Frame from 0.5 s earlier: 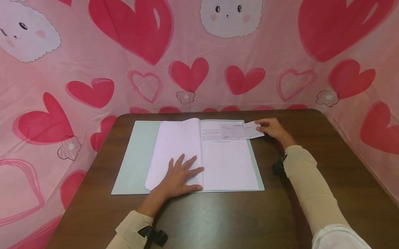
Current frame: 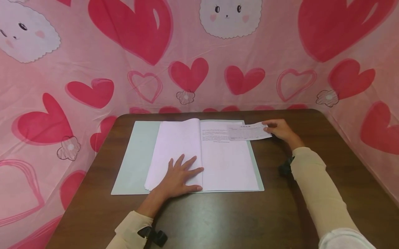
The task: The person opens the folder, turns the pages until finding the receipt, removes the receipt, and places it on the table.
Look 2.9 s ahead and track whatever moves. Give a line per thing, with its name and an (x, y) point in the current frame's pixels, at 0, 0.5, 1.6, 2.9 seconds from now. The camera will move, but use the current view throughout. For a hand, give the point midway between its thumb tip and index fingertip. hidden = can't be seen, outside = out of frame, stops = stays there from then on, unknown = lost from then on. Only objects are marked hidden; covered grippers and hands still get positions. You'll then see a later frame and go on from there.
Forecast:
white paper receipt: (249, 132) (254, 132) (266, 132) hidden
right hand: (265, 126) (270, 126) (282, 126) unknown

